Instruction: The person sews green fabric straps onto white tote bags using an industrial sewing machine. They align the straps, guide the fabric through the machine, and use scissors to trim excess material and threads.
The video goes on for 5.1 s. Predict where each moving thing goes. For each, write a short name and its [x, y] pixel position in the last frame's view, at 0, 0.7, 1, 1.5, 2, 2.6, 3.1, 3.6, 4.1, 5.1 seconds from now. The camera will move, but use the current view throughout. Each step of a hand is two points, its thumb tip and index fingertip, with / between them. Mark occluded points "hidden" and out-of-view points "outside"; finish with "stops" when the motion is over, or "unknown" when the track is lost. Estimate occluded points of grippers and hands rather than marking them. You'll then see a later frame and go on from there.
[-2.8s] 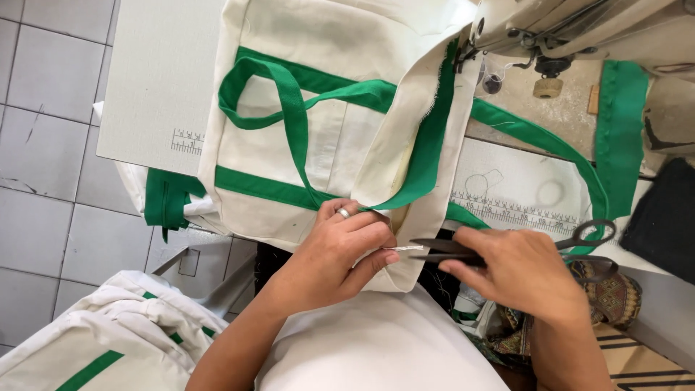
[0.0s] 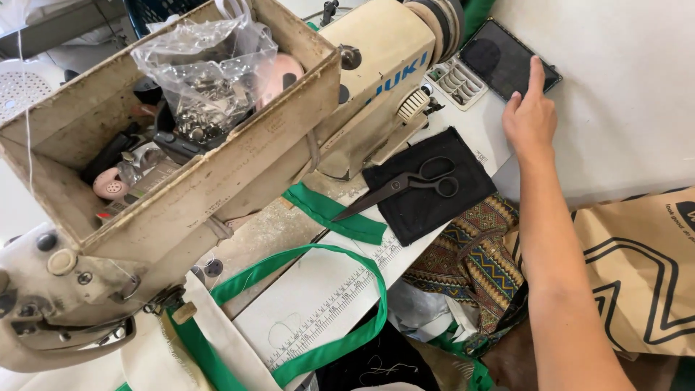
white tote bag with green handles: [179, 353] outside outside outside outside outside outside outside stops
wide green fabric strip: [204, 353] [204, 353] outside outside [208, 379] outside outside outside outside [204, 381]
right hand: [520, 96]/[538, 58] [530, 125]/[560, 95] [331, 331]/[319, 332] outside [261, 372]/[256, 390] [226, 390]/outside [241, 372]/outside outside outside/[243, 385] outside/[252, 388]

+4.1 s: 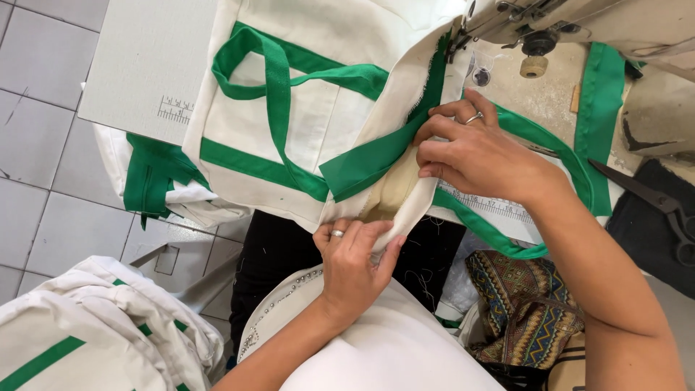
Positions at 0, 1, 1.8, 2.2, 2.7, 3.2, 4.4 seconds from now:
white tote bag with green handles: [320, 114] [325, 109] [333, 94] [349, 97] [345, 94] stops
wide green fabric strip: [400, 139] [416, 131] [421, 147] [442, 122] [431, 132] [431, 133] [425, 137]
left hand: [401, 237]/[390, 229] [388, 232]/[382, 240] [392, 237]/[390, 231] [410, 194]/[423, 188] [407, 187]/[427, 174] [410, 187]/[430, 176] [424, 141]/[439, 111]
right hand: [420, 171]/[430, 166] [411, 188]/[426, 176] [432, 209]/[421, 201] [430, 216]/[417, 199] [431, 199]/[428, 208] [433, 200]/[428, 210] [428, 200]/[420, 206]

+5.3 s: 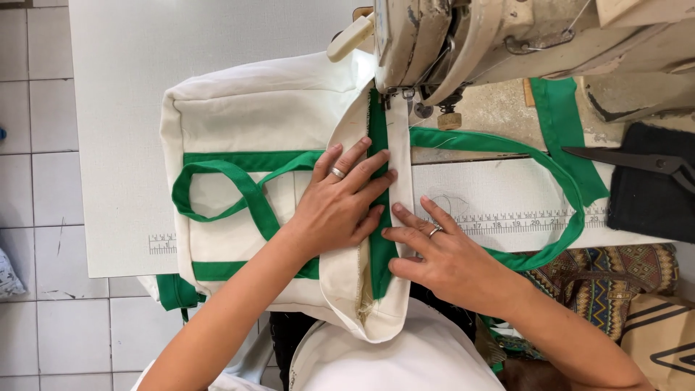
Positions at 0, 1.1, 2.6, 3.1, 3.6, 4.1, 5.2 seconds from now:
white tote bag with green handles: [285, 187] [283, 175] [285, 155] [281, 130] [288, 123] stops
wide green fabric strip: [380, 195] [379, 178] [377, 145] [373, 121] [374, 118] [376, 120] [375, 107]
left hand: [381, 208]/[392, 177] [380, 189]/[392, 156] [368, 192]/[389, 162] [362, 169]/[386, 137] [367, 211]/[369, 206] [387, 227]/[380, 206] [369, 204]/[385, 167]
right hand: [396, 263]/[400, 267] [408, 234]/[402, 243] [405, 201]/[391, 207] [403, 181]/[389, 184] [414, 191]/[391, 191] [416, 208]/[397, 206] [416, 222]/[394, 217]

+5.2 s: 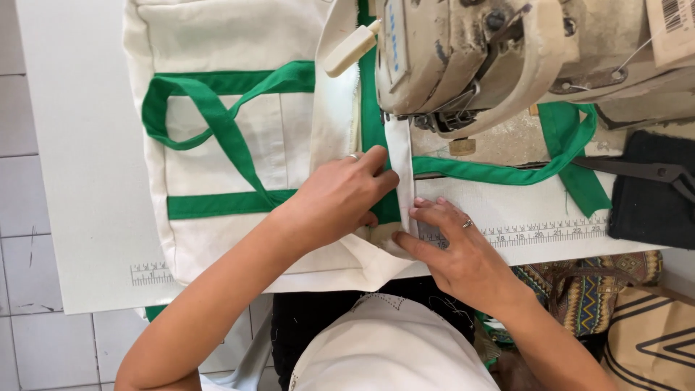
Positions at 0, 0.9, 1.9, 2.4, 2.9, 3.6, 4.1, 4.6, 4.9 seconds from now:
white tote bag with green handles: [277, 141] [270, 134] [267, 130] [270, 132] [267, 133] stops
left hand: [368, 222]/[384, 183] [400, 183]/[397, 187] [392, 185]/[380, 190] [399, 190]/[387, 201] [402, 197]/[393, 203] [403, 202]/[394, 208] [399, 262]/[390, 215] [402, 290]/[392, 217] [386, 276]/[385, 225]
right hand: [418, 243]/[395, 237] [399, 198]/[408, 182] [394, 203]/[406, 188] [416, 218]/[431, 226] [415, 228]/[425, 227] [413, 230]/[426, 235] [415, 254]/[405, 244] [404, 250]/[385, 241] [408, 255]/[390, 232]

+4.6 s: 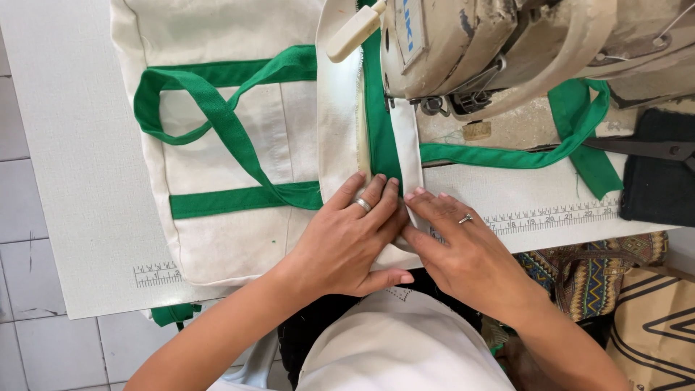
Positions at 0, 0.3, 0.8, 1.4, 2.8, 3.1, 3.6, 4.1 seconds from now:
white tote bag with green handles: [271, 130] [271, 129] [269, 128] [271, 116] [253, 26] [248, 22] [254, 31] [241, 128]
wide green fabric strip: [378, 114] [378, 110] [378, 105] [375, 86] outside outside outside [374, 72]
left hand: [415, 280]/[401, 206] [398, 267]/[396, 214] [401, 259]/[399, 203] [390, 249]/[402, 192] [379, 153]/[384, 112] [372, 137]/[375, 103] [328, 97]/[346, 90] [381, 256]/[329, 235]
right hand: [416, 240]/[395, 231] [419, 245]/[400, 222] [421, 247]/[399, 229] [417, 238]/[398, 222] [406, 148]/[375, 126] [413, 155]/[385, 135] [408, 148]/[395, 138] [412, 158]/[389, 139]

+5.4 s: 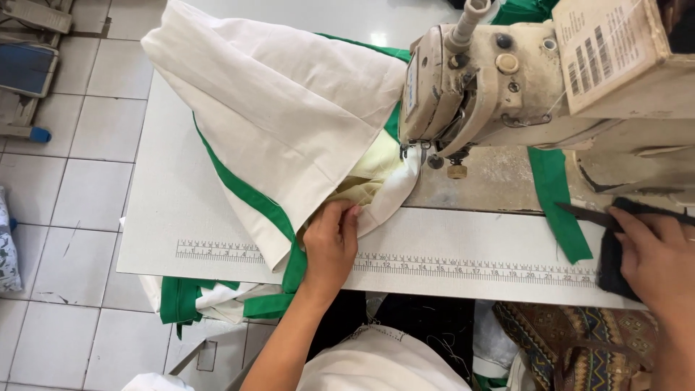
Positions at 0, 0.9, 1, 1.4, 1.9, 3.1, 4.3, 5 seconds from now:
black scissors: [619, 224] [445, 234] [446, 237] [495, 238] [459, 245] [479, 212] [652, 249] [648, 257]
left hand: [353, 208]/[351, 208] [365, 222]/[364, 226] [367, 223]/[365, 226] [378, 223]/[373, 224] [385, 239]/[378, 236] [387, 180]/[386, 178] [442, 313]/[430, 301] [378, 241]/[349, 212]
right hand: [624, 233]/[614, 209] [389, 229]/[405, 229] [392, 230]/[408, 232] [441, 222]/[453, 231] [404, 238]/[415, 241] [426, 200]/[441, 186] [606, 236]/[618, 216] [391, 206]/[381, 203]

